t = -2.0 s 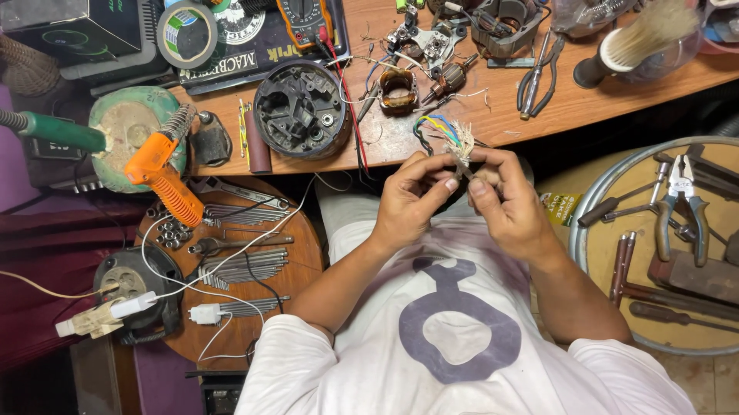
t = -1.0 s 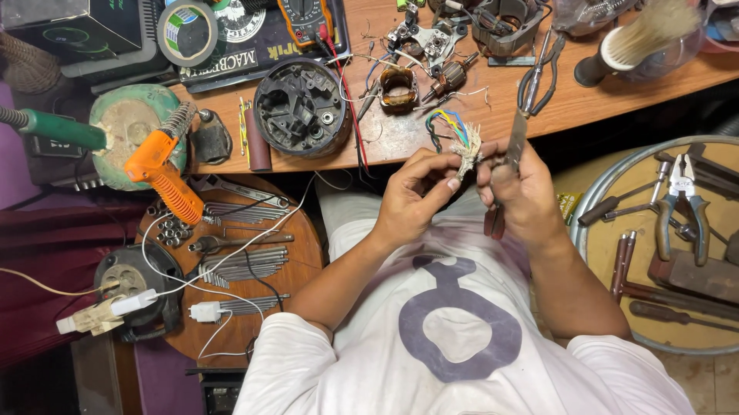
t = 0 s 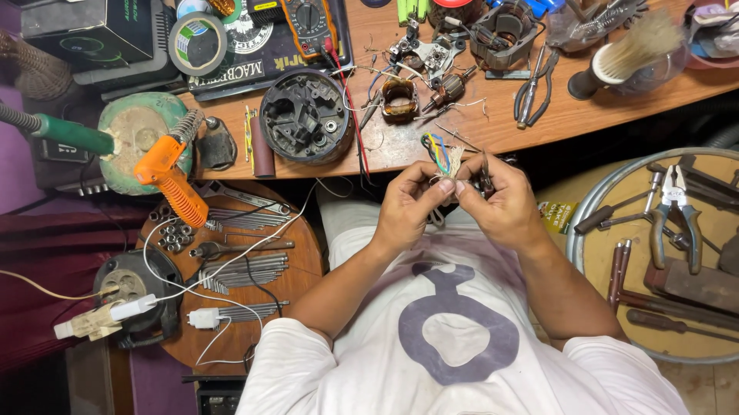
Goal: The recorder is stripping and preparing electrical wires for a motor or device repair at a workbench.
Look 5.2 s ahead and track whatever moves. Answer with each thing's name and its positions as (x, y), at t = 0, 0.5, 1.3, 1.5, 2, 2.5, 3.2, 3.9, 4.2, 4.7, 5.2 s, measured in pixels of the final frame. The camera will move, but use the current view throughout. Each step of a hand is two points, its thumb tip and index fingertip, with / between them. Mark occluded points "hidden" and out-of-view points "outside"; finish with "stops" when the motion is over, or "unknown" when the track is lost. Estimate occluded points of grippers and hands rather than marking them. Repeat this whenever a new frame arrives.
cable with colored wires and frayed fibers: (447, 166) (447, 169) (445, 186) (443, 184) (448, 179) (449, 177) (442, 167) stops
red-handled knife: (485, 179) (499, 184) (483, 191) (480, 192) (488, 188) (488, 182) (469, 197) (488, 176) (487, 188) stops
left hand: (449, 184)/(447, 180) (454, 189)/(450, 190) (450, 202)/(447, 197) (449, 200)/(447, 197) (451, 194)/(452, 187) (442, 183)/(445, 182) (443, 176)/(446, 180) (440, 166)/(441, 169) (437, 174)/(436, 174) (433, 167)/(433, 167) (431, 164)/(429, 165)
right hand: (458, 190)/(459, 189) (454, 190)/(474, 171) (457, 202)/(467, 189) (450, 205)/(460, 183) (465, 197)/(482, 180) (461, 186)/(478, 172) (447, 189)/(455, 187) (465, 179)/(481, 164) (448, 183)/(468, 179) (445, 189)/(463, 175) (440, 186)/(463, 168)

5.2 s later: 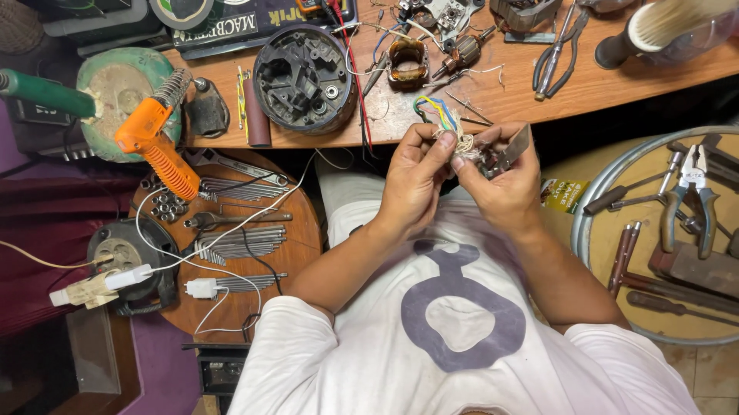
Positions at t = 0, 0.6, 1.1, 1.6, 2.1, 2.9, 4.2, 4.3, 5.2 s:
cable with colored wires and frayed fibers: (460, 137) (474, 139) (457, 135) (466, 142) (465, 135) (466, 135) (482, 138) (470, 128) (471, 135)
red-handled knife: (505, 159) (522, 153) (520, 160) (509, 153) (514, 155) (515, 163) (520, 157) (504, 172) (522, 151)
left hand: (449, 135)/(447, 135) (464, 163)/(462, 144) (451, 146)/(456, 148) (453, 148)/(457, 151) (459, 150)/(462, 147) (466, 161)/(463, 156) (466, 168)/(466, 161) (460, 158)/(459, 152) (474, 161)/(468, 159)
right hand: (456, 160)/(483, 141) (488, 151)/(517, 141) (464, 165)/(480, 146) (485, 147)/(478, 144) (477, 151)/(477, 156) (475, 161)/(477, 165) (475, 165)/(487, 158) (468, 188)/(475, 182) (479, 151)/(484, 153)

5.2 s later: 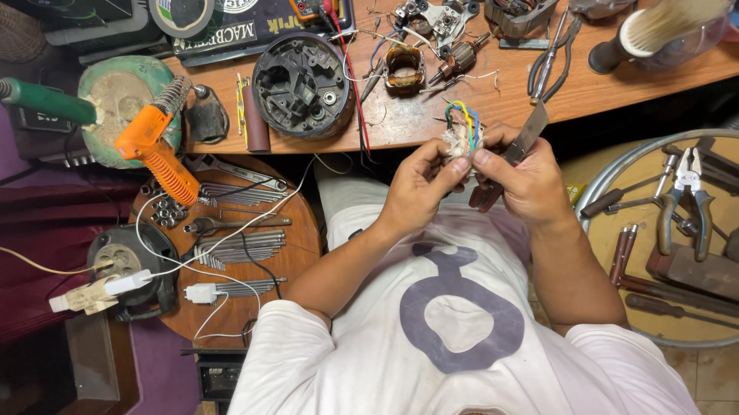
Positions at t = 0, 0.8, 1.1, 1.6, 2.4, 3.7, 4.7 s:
cable with colored wires and frayed fibers: (464, 138) (468, 138) (452, 126) (480, 137) (452, 117) (476, 143) (470, 156)
red-handled knife: (514, 153) (513, 153) (517, 178) (518, 157) (507, 194) (515, 152) (504, 182)
left hand: (467, 164)/(462, 162) (446, 154)/(438, 139) (443, 152)/(428, 133) (462, 165)/(461, 151) (446, 147)/(441, 136) (474, 180)/(465, 159) (448, 164)/(452, 153)
right hand: (472, 154)/(478, 156) (480, 166)/(498, 142) (470, 197)/(470, 185) (471, 158)/(483, 165) (458, 207)/(468, 208) (487, 155)/(490, 153) (467, 186)/(473, 180)

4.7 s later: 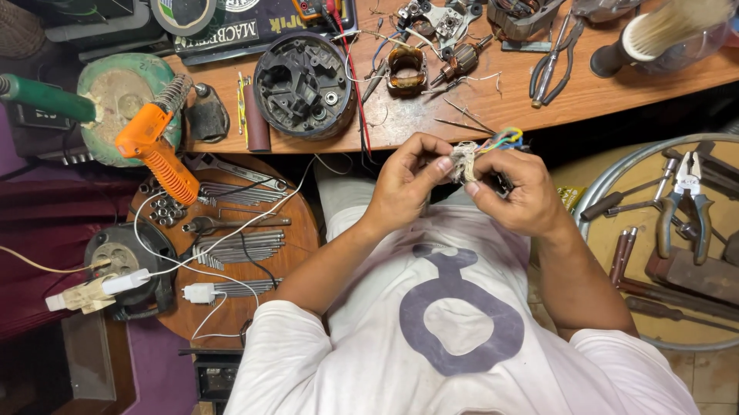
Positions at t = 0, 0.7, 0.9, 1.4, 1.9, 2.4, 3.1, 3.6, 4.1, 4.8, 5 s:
cable with colored wires and frayed fibers: (470, 156) (486, 144) (486, 147) (485, 149) (471, 148) (464, 152) (468, 149) (470, 154) (461, 146) (456, 136) (462, 140)
red-handled knife: (503, 182) (525, 148) (537, 143) (538, 142) (523, 152) (522, 155) (530, 160) (512, 147) (496, 158) (514, 172) (530, 149)
left hand: (449, 163)/(452, 152) (475, 171)/(479, 158) (442, 183)/(439, 171) (481, 205)/(477, 198) (472, 178)/(468, 174) (418, 146)/(425, 157) (449, 154)/(453, 149) (469, 171)/(471, 166) (450, 160)/(455, 156) (437, 139)/(440, 136) (445, 147)/(443, 142)
right hand: (467, 186)/(473, 180) (484, 147)/(484, 144) (506, 134)/(503, 136) (506, 130)/(505, 125) (475, 155)/(486, 139) (481, 159)/(492, 148) (485, 163)/(513, 157) (479, 146)/(478, 150) (479, 145)/(472, 149) (485, 180)/(490, 192) (499, 139)/(495, 152)

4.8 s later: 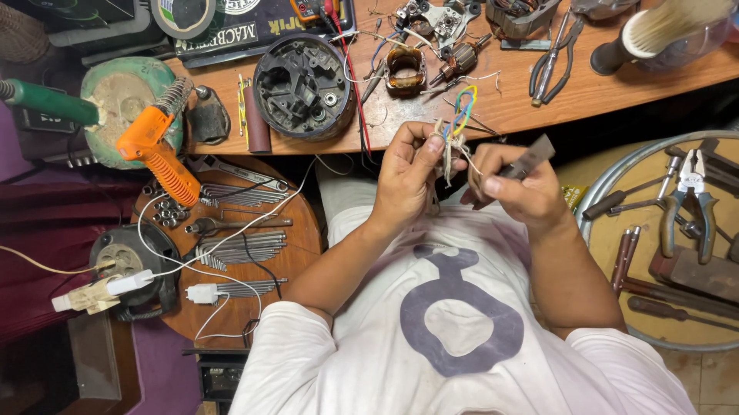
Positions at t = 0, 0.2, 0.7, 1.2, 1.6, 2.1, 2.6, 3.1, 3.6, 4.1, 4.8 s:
cable with colored wires and frayed fibers: (454, 137) (460, 140) (466, 149) (485, 149) (454, 132) (446, 131) (467, 142) (467, 134) (462, 126) (473, 131) (437, 118)
red-handled knife: (513, 172) (528, 148) (523, 141) (532, 133) (532, 155) (523, 163) (524, 147) (513, 152) (501, 172) (511, 147) (484, 157)
left hand: (435, 140)/(438, 137) (444, 148)/(441, 143) (446, 157)/(455, 131) (476, 170)/(483, 158) (457, 160)/(461, 160) (451, 157)/(451, 153) (463, 171)/(460, 162) (458, 165)/(458, 160) (452, 162)/(453, 155) (467, 176)/(470, 158) (454, 160)/(453, 135)
right hand: (483, 181)/(489, 192) (496, 140)/(494, 153) (488, 136)/(486, 139) (512, 116)/(501, 124) (492, 162)/(498, 164) (489, 172)/(494, 170) (483, 148)/(479, 139) (478, 145)/(481, 147) (465, 159)/(456, 142) (478, 140)/(480, 151) (487, 159)/(487, 145)

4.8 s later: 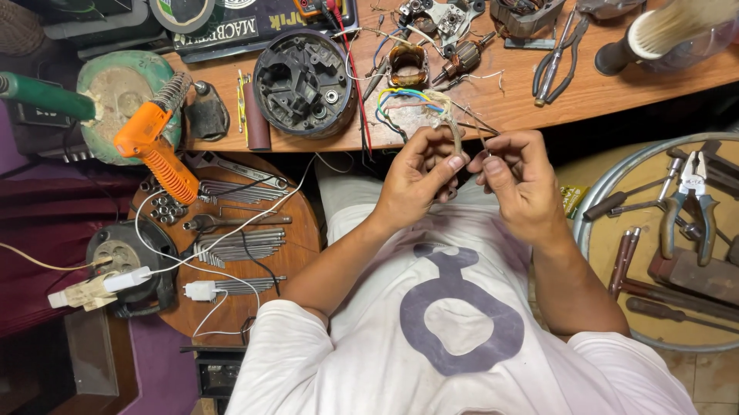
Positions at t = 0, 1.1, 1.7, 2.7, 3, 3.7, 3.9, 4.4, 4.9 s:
cable with colored wires and frayed fibers: (441, 115) (448, 115) (457, 117) (468, 132) (452, 116) (453, 125) (454, 125) (455, 129) (455, 134)
red-handled knife: (488, 156) (470, 158) (482, 160) (488, 162) (479, 165) (472, 158) (473, 158) (472, 167) (475, 159)
left hand: (458, 159)/(457, 133) (463, 169)/(457, 135) (464, 173)/(461, 140) (479, 193)/(477, 158) (463, 175)/(457, 138) (469, 181)/(471, 157) (469, 182)/(470, 153) (462, 184)/(454, 145) (470, 190)/(467, 156)
right hand: (492, 158)/(492, 143) (472, 165)/(468, 137) (490, 150)/(478, 140) (496, 149)/(487, 130) (483, 175)/(482, 140) (475, 167)/(471, 147) stops

